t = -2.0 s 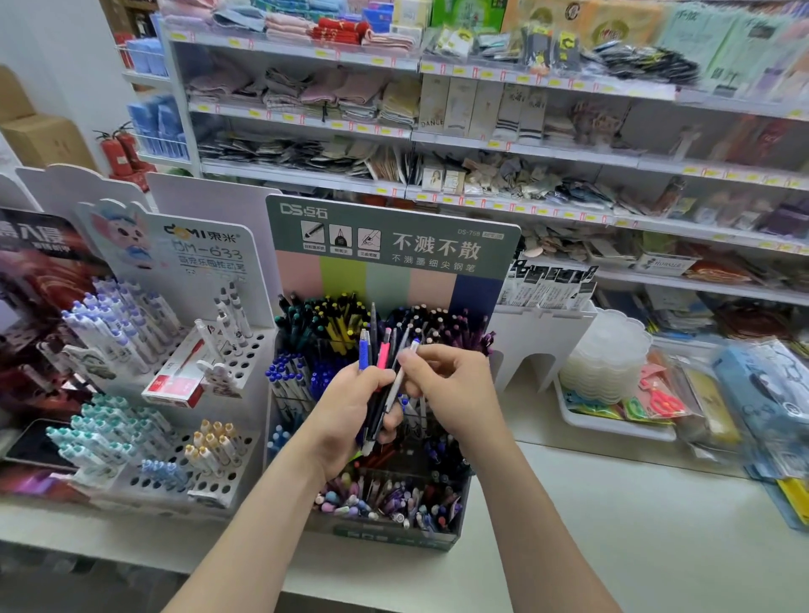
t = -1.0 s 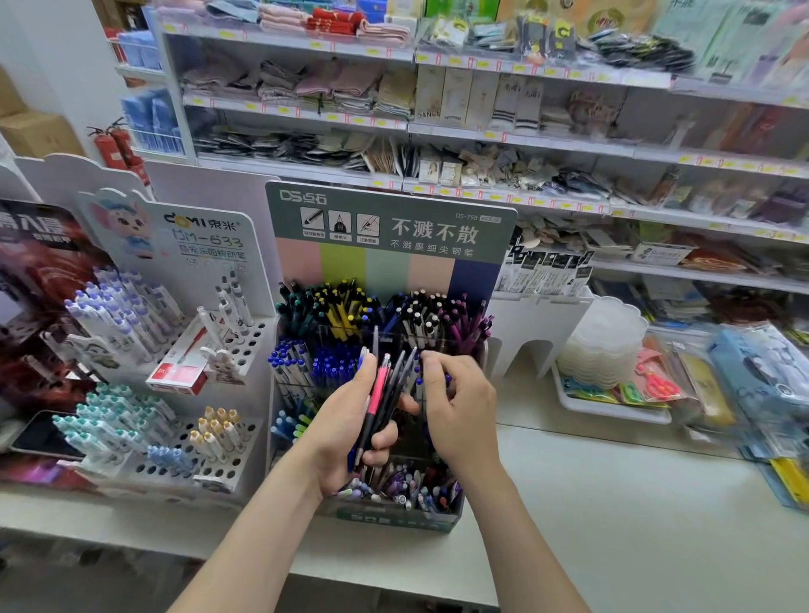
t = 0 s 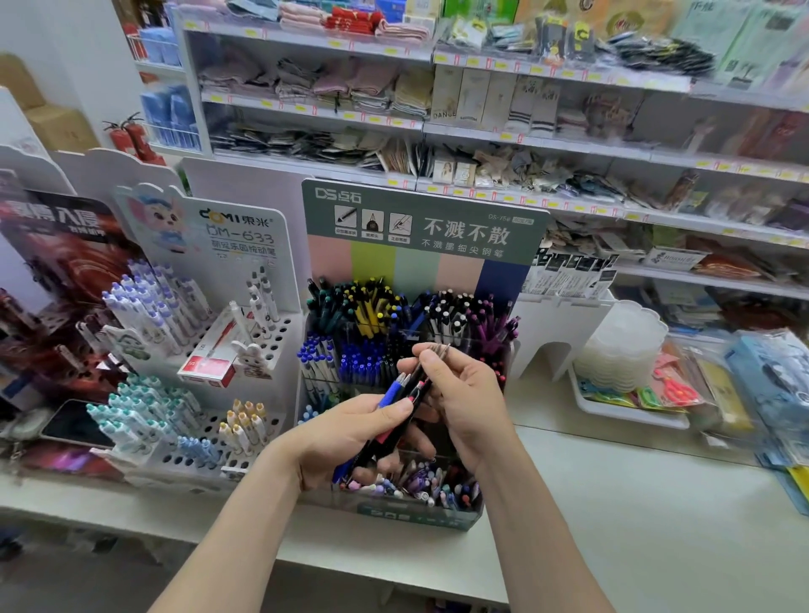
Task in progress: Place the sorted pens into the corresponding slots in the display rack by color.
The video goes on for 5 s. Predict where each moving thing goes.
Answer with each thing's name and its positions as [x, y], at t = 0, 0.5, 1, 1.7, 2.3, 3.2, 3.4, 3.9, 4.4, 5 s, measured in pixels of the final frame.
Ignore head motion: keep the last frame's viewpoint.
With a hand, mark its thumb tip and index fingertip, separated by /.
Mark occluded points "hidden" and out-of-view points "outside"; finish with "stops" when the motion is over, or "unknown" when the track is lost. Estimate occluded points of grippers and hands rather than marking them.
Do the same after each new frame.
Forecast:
blue pen: [387, 399] [338, 370] [340, 366] [355, 362] [367, 354] [347, 350] [343, 352] [373, 355] [364, 361] [350, 362]
red pen: [383, 436] [349, 376] [355, 367] [366, 365] [377, 358] [364, 357] [357, 358] [380, 366] [371, 370] [363, 365]
white pen with black tip: hidden [343, 366] [348, 358] [360, 358] [372, 352] [356, 350] [350, 350] hidden hidden [357, 358]
bunch of black pens: [401, 411] [418, 340] [403, 352] [403, 362] stops
black pen: hidden hidden hidden hidden [451, 325] [435, 335] [451, 325] [417, 356] hidden hidden
left hand: [414, 398]/[428, 425] [368, 386]/[372, 370] [363, 378]/[376, 361] [378, 377]/[383, 353] [389, 362]/[396, 346] [391, 356]/[390, 354] [382, 355]/[378, 350] [403, 368]/[392, 345] [397, 369]/[385, 361] [374, 375]/[370, 370]
right hand: [428, 354]/[413, 353] [422, 340]/[414, 334] [405, 346]/[404, 345] [426, 346]/[424, 343] [440, 327]/[450, 313] [474, 316]/[474, 317] [473, 313]/[480, 310] [406, 380]/[416, 347] [402, 369]/[416, 348] [394, 370]/[416, 353]

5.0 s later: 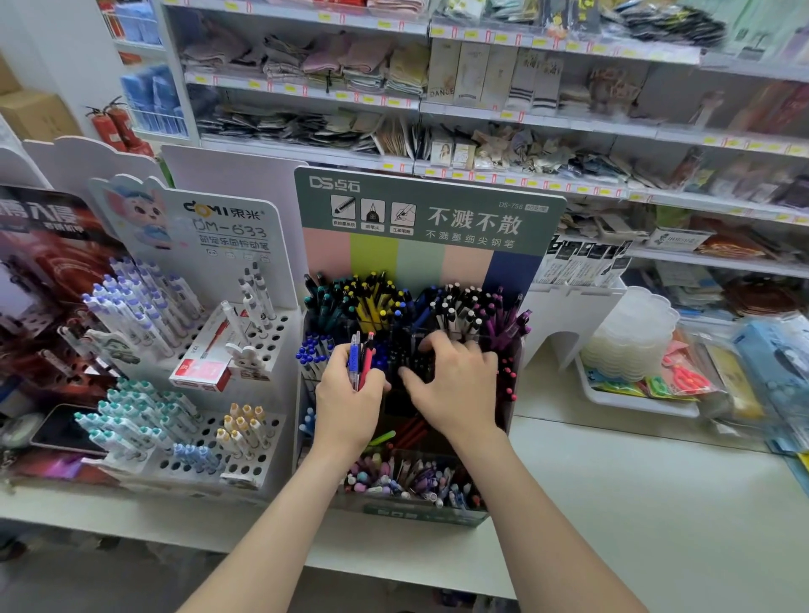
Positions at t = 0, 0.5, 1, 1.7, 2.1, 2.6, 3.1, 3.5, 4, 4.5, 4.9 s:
blue pen: [353, 364] [364, 363] [360, 359] [354, 361] [410, 381] [437, 386] [438, 374] [416, 355] [438, 306] [448, 314] [441, 352]
red pen: [367, 367] [376, 367] [375, 359] [379, 373] [480, 378] hidden hidden hidden hidden hidden hidden
white pen with black tip: [360, 359] [370, 358] [368, 353] [362, 356] [420, 372] [439, 405] [442, 402] [481, 356] [488, 309] [473, 304] hidden
left hand: [378, 376]/[374, 371] [389, 375]/[378, 350] [378, 371]/[371, 352] [367, 371]/[379, 364] [419, 387]/[431, 384] [435, 397]/[447, 397] [443, 384]/[451, 380] [416, 353]/[435, 359] [435, 312]/[450, 318] [445, 320]/[454, 321] [392, 330]/[414, 327]
right hand: [400, 370]/[422, 351] [407, 351]/[424, 328] [411, 335]/[418, 323] [407, 332]/[408, 350] [509, 353]/[505, 347] [507, 382]/[513, 366] [475, 385]/[463, 360] [480, 354]/[471, 346] [481, 314]/[490, 303] [493, 309]/[485, 288] [462, 333]/[460, 315]

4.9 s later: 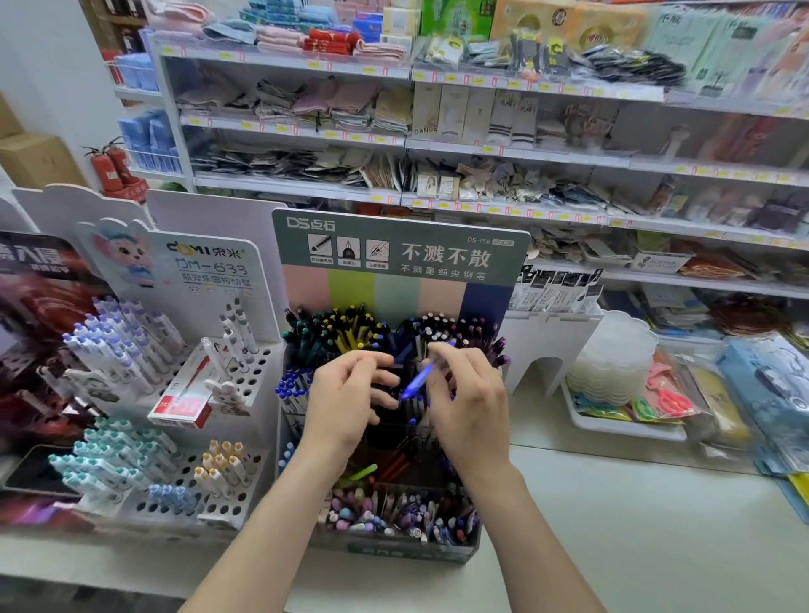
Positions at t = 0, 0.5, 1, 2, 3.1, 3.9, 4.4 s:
blue pen: [416, 383] [431, 355] [358, 378] [354, 369] hidden hidden hidden
left hand: [368, 363]/[389, 359] [332, 405]/[336, 369] [337, 398]/[333, 382] [328, 400]/[320, 377] [326, 411]/[314, 376] [359, 376]/[368, 326] [401, 383]/[414, 317]
right hand: [436, 364]/[434, 346] [422, 351]/[407, 351] [349, 392]/[349, 373] [361, 342]/[353, 336] [346, 390]/[349, 391] [393, 360]/[392, 328] [459, 380]/[507, 330]

